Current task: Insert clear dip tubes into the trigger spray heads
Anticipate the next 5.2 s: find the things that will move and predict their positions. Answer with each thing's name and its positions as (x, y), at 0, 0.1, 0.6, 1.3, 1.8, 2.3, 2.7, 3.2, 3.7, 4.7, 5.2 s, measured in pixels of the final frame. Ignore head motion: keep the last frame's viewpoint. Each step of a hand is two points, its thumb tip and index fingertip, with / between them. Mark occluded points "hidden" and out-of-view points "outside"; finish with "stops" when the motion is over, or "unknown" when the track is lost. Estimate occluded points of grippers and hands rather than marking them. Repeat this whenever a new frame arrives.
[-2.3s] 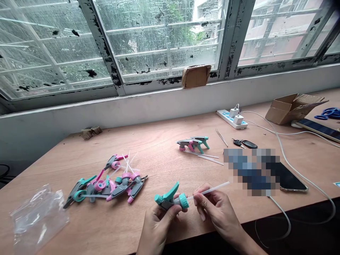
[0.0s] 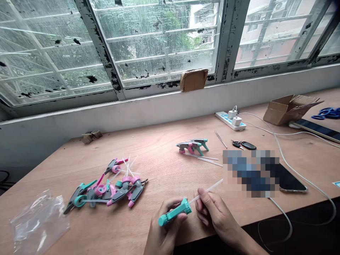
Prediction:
teal and grey spray head: (174, 212) (173, 213) (173, 214) (130, 189) (130, 193) stops
clear dip tube: (206, 191) (206, 193) (205, 194) (139, 160) hidden hidden hidden hidden hidden hidden hidden
pink and grey spray head: (185, 147) (185, 147) (185, 147) (185, 147) (185, 147) (186, 145) (165, 156) (167, 186) (166, 188) (170, 199) (173, 206)
clear dip tube: hidden hidden hidden hidden (225, 165) (207, 173) (206, 174) (202, 186) (199, 195) (207, 191) (208, 192)
left hand: (185, 213)/(186, 204) (185, 213)/(185, 204) (185, 211)/(183, 204) (136, 189)/(139, 178) (179, 170)/(182, 161) (185, 149)/(183, 146) (165, 163)/(167, 163) (173, 194)/(172, 190) (170, 196)/(172, 192) (181, 205)/(177, 195) (186, 214)/(183, 198)
right hand: (199, 190)/(200, 212) (198, 191)/(201, 214) (195, 195)/(204, 219) (206, 182)/(204, 181) (213, 173)/(213, 164) (214, 173)/(211, 171) (211, 174)/(210, 176) (205, 183)/(203, 185) (208, 202)/(200, 200) (195, 192)/(188, 200) (191, 195)/(193, 204)

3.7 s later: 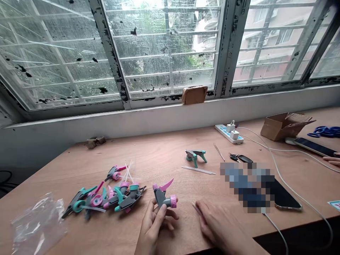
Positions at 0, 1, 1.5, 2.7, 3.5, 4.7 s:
pink and grey spray head: (164, 197) (167, 209) (170, 215) stops
clear dip tube: (196, 208) (203, 202) (203, 203) (201, 196) (202, 203) (203, 204)
left hand: (168, 205)/(169, 202) (177, 215)/(175, 205) (182, 224)/(180, 208) (181, 224)/(179, 214) (179, 222)/(179, 213) (179, 224)/(178, 211)
right hand: (205, 215)/(197, 213) (192, 202)/(185, 211) (187, 205)/(189, 216) (188, 204)/(192, 208) (188, 207)/(193, 212) (194, 202)/(187, 214)

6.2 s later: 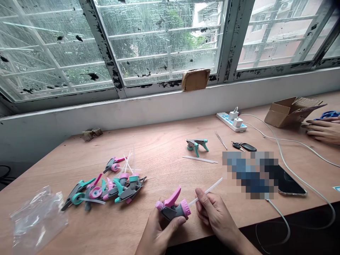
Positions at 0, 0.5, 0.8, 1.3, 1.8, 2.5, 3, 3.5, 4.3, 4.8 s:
pink and grey spray head: (172, 208) (171, 207) (171, 208) (165, 200) (168, 199) (168, 199) (169, 198) (158, 195) (162, 194) (163, 195)
clear dip tube: (206, 191) (205, 194) (206, 194) (202, 190) (210, 216) (210, 217) (209, 218) (182, 196) (179, 206) (180, 208)
left hand: (184, 215)/(182, 204) (182, 212)/(180, 201) (183, 214)/(180, 199) (175, 207)/(174, 201) (168, 201)/(176, 205) (173, 205)/(180, 203) (173, 205)/(180, 204) (164, 198)/(167, 196) (161, 197)/(168, 215) (163, 199)/(171, 207)
right hand: (196, 190)/(203, 214) (193, 194)/(200, 218) (191, 196)/(201, 221) (196, 192)/(189, 196) (202, 205)/(208, 236) (199, 202)/(209, 230) (198, 204)/(208, 230) (198, 199)/(201, 185) (184, 211)/(177, 208) (188, 213)/(178, 210)

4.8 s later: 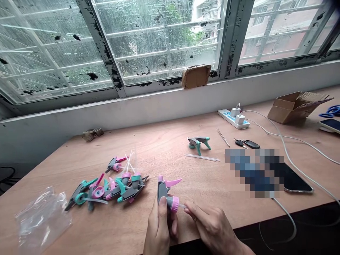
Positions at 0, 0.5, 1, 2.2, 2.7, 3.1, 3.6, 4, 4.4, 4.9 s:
pink and grey spray head: (166, 194) (169, 195) (164, 192) (156, 189) (154, 186) stops
clear dip tube: (183, 207) (186, 207) (185, 203) (144, 168) stops
teal and grey spray head: (194, 143) (194, 143) (194, 143) (194, 143) (191, 143) (169, 171) (162, 200) (161, 198) (161, 199) (158, 197)
clear dip tube: hidden hidden hidden (198, 160) (198, 160) (198, 160) (198, 160) (197, 159) (195, 177) (210, 196)
left hand: (165, 198)/(174, 206) (170, 197)/(178, 206) (163, 194)/(173, 199) (160, 192)/(172, 202) (165, 197)/(175, 208) (168, 197)/(160, 181) (174, 202)/(170, 197) (171, 201)/(171, 192) (169, 200)/(171, 193) (161, 198)/(171, 195)
right hand: (191, 212)/(181, 209) (193, 211)/(184, 214) (189, 208)/(186, 198) (193, 177)/(190, 166) (193, 153)/(189, 154) (187, 178)/(180, 181) (201, 173)/(197, 165) (202, 172)/(199, 164) (203, 172)/(197, 168) (225, 189)/(210, 184)

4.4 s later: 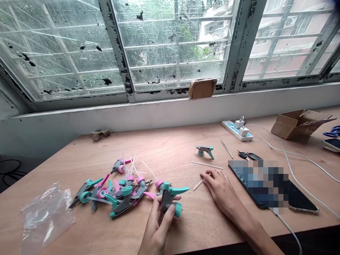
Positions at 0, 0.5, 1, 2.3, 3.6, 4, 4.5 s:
teal and grey spray head: (170, 200) (167, 199) (165, 199) (172, 202) (170, 204) (171, 204) (174, 207)
clear dip tube: (200, 184) (214, 205) (214, 188) (212, 193) (208, 198) (209, 199) (204, 188)
left hand: (174, 204)/(176, 198) (166, 201)/(174, 201) (170, 206)/(172, 202) (177, 209)/(178, 208) (174, 212)/(177, 212) (175, 213)/(178, 213) (185, 217)/(182, 218)
right hand: (206, 181)/(200, 176) (228, 201)/(213, 194) (210, 194)/(209, 197) (203, 201)/(201, 203) (200, 206)/(199, 212) (199, 207)/(199, 214) (221, 172)/(220, 203)

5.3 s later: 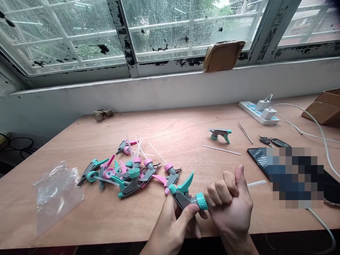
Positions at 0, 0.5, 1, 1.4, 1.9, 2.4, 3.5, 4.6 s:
left hand: (197, 203)/(195, 204) (193, 203)/(193, 202) (192, 203)/(191, 205) (193, 205)/(192, 206) (191, 204)/(191, 206) (196, 204)/(193, 205) (194, 209)/(197, 216) (190, 206)/(191, 212)
right hand: (242, 166)/(233, 196) (235, 166)/(229, 197) (245, 163)/(244, 198) (241, 166)/(242, 199) (233, 166)/(235, 197) (235, 167)/(237, 199) (241, 172)/(238, 205) (246, 172)/(248, 207)

